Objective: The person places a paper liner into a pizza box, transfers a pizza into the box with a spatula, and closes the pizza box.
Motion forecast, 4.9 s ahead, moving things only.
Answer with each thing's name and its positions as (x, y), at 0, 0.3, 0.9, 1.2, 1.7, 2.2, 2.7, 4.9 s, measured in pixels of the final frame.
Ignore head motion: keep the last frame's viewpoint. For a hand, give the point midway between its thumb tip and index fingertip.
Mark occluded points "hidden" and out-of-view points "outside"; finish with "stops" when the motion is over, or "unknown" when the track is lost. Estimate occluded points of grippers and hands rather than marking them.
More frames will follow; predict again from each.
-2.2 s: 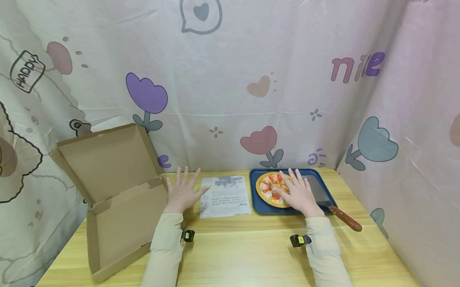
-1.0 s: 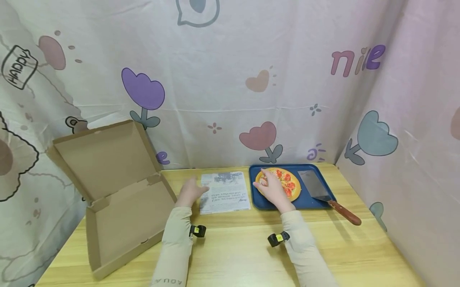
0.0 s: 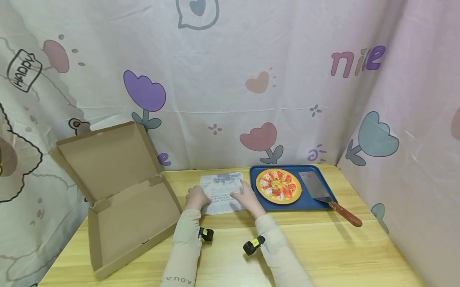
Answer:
printed paper liner: (223, 193) (222, 194) (221, 191) (221, 184) (224, 181) (226, 181) (227, 178) (222, 184)
left hand: (201, 200) (200, 201) (192, 198) (195, 195) (197, 190) (199, 186) (191, 180) (82, 236)
right hand: (232, 187) (233, 187) (234, 187) (236, 185) (239, 185) (240, 184) (242, 182) (237, 184)

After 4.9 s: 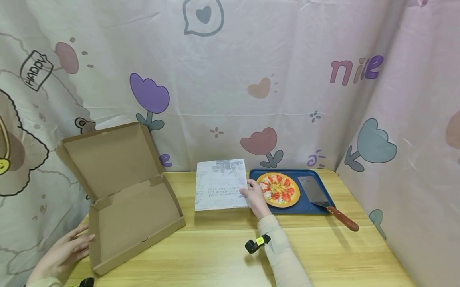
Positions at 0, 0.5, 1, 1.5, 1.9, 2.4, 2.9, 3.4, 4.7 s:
printed paper liner: (221, 185) (211, 189) (195, 189) (175, 190) (166, 190) (160, 198) (157, 205) (157, 208) (159, 212)
cardboard pizza box: (127, 195) (134, 194) (144, 192) (149, 190) stops
left hand: (83, 232) (89, 227) (98, 224) (105, 222) stops
right hand: (237, 186) (228, 188) (211, 187) (192, 186) (183, 188) (175, 192) (170, 197) (169, 198) (173, 197)

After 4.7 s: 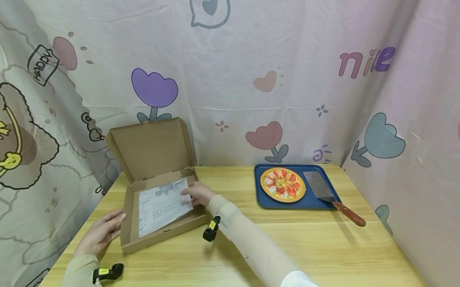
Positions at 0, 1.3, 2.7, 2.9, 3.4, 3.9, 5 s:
left hand: (114, 215) (115, 215) (115, 215) (115, 215) (116, 215) (114, 208) (157, 178)
right hand: (179, 192) (182, 188) (211, 190) (217, 191) (234, 191) (248, 189) (282, 182)

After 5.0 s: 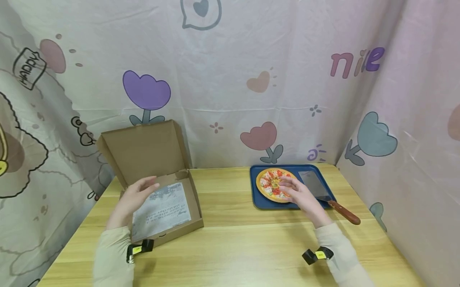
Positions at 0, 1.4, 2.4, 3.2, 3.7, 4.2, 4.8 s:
left hand: (151, 181) (228, 168) (249, 186) (249, 193) stops
right hand: (277, 182) (313, 181) (318, 196) (325, 200) (331, 201) (331, 202) (337, 204)

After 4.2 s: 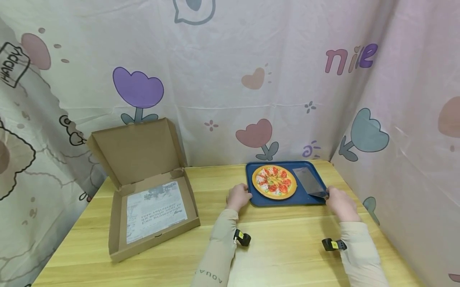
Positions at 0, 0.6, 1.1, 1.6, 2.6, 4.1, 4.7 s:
metal spatula with wooden handle: (321, 195) (323, 194) (330, 185) (338, 189) (332, 187) hidden (316, 192)
right hand: (327, 198) (332, 201) (348, 190) (362, 185) (354, 184) unknown

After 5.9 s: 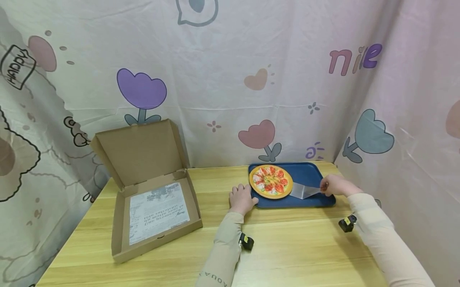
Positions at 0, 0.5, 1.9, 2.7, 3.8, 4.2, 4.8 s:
metal spatula with wooden handle: (308, 191) (305, 190) (299, 187) (300, 188) (304, 187) stops
left hand: (250, 195) (250, 194) (250, 194) (250, 194) (250, 195) (248, 197) (238, 188)
right hand: (324, 195) (319, 194) (304, 191) (305, 191) (309, 191) (312, 189) (311, 188)

